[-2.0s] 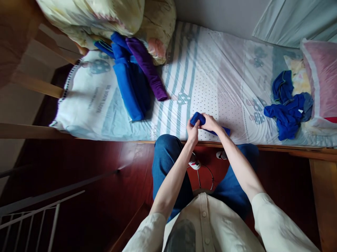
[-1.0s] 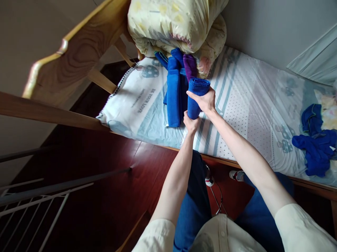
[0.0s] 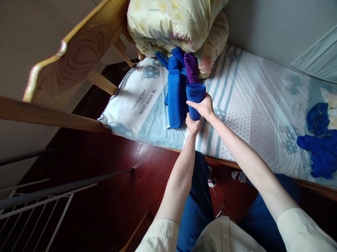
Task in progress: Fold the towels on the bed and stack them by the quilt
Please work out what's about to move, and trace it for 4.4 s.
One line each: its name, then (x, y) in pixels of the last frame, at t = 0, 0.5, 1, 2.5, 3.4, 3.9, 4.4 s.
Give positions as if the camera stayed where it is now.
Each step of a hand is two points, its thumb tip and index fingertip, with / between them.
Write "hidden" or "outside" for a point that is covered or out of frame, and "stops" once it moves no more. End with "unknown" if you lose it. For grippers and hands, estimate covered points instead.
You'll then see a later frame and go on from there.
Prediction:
blue towel with white tag: (320, 156) (320, 156) (320, 156) (317, 152) (291, 176) (266, 179) (265, 177)
left hand: (201, 117)/(193, 112) (202, 117)/(188, 109) (205, 130)/(201, 117) (245, 163)/(240, 157) (260, 179)/(265, 171) (251, 178)/(261, 175) (247, 174)/(251, 172)
right hand: (185, 100)/(194, 92) (184, 102)/(195, 88) (255, 159)/(256, 150) (311, 160)/(308, 157) (276, 191)/(276, 180) (284, 177)/(281, 169) unknown

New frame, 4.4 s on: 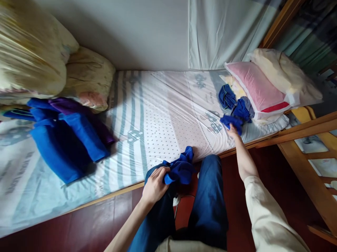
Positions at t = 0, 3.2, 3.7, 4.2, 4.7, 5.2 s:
blue towel with white tag: (179, 169) outside (65, 205) (144, 190) (170, 123) (174, 131)

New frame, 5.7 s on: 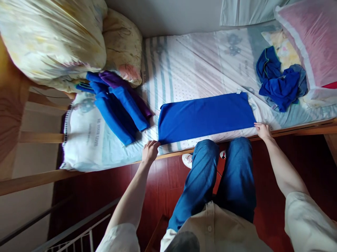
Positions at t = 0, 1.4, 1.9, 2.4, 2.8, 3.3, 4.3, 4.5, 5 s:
blue towel with white tag: (206, 118) (200, 122) (198, 123) (200, 122) (205, 121) (209, 119) (212, 118) stops
left hand: (158, 144)/(161, 145) (184, 133)/(182, 125) (184, 134)/(182, 125) (184, 135)/(182, 126) (184, 134)/(181, 126) (193, 129)/(190, 121) (161, 131)/(163, 126) (159, 126)/(160, 121) (156, 107)/(154, 103)
right hand: (257, 128)/(251, 127) (195, 124)/(192, 114) (220, 121)/(218, 113) (240, 116)/(241, 109) stops

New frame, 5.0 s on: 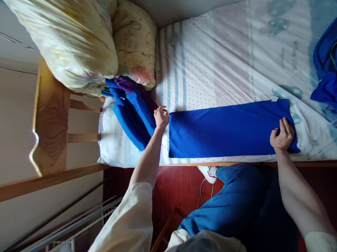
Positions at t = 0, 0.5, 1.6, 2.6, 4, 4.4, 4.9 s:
blue towel with white tag: (232, 130) (232, 129) (216, 134) (211, 135) (207, 136) (210, 134) (211, 133)
left hand: (169, 112)/(167, 108) (196, 122)/(193, 113) (203, 139)/(203, 128) stops
right hand: (274, 129)/(278, 120) (275, 129)/(276, 119) (271, 119)/(276, 108) (260, 113)/(261, 102) (281, 134)/(284, 122) (271, 108)/(276, 98) (243, 129)/(243, 116)

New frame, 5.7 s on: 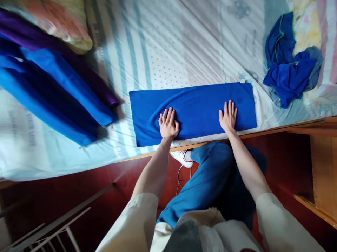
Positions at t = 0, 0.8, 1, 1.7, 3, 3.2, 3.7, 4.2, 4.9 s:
blue towel with white tag: (195, 112) (196, 111) (197, 113) (195, 115) (198, 114) (198, 114) (199, 115) (200, 120) (243, 179)
left hand: (177, 120)/(174, 109) (167, 99)/(159, 91) (164, 119)/(156, 110) (174, 134)/(175, 128) (197, 87)/(198, 86) (197, 84)/(198, 82) (194, 80)/(196, 77) (181, 62)/(188, 61) unknown
right hand: (220, 110)/(225, 100) (229, 117)/(234, 109) (221, 115)/(226, 110) (203, 134)/(203, 136) (202, 135)/(202, 135) (203, 136)/(202, 135) (203, 139)/(202, 139) (212, 146)/(211, 150) outside

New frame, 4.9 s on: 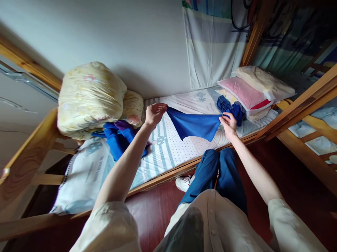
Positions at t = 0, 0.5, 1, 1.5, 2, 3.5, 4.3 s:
blue towel with white tag: (194, 125) (187, 131) (180, 141) (178, 115) (187, 135) (188, 139) (190, 141)
left hand: (167, 108)/(167, 106) (157, 116)/(153, 114) (150, 134)/(148, 134) (155, 111)/(151, 113) (176, 152)/(175, 153) (176, 144)/(174, 148) (174, 132)/(173, 131)
right hand: (218, 116)/(220, 114) (218, 119)/(220, 115) (207, 125)/(209, 122) (198, 110)/(201, 107) (203, 146)/(205, 144) (200, 141)/(206, 139) (199, 128)/(197, 125)

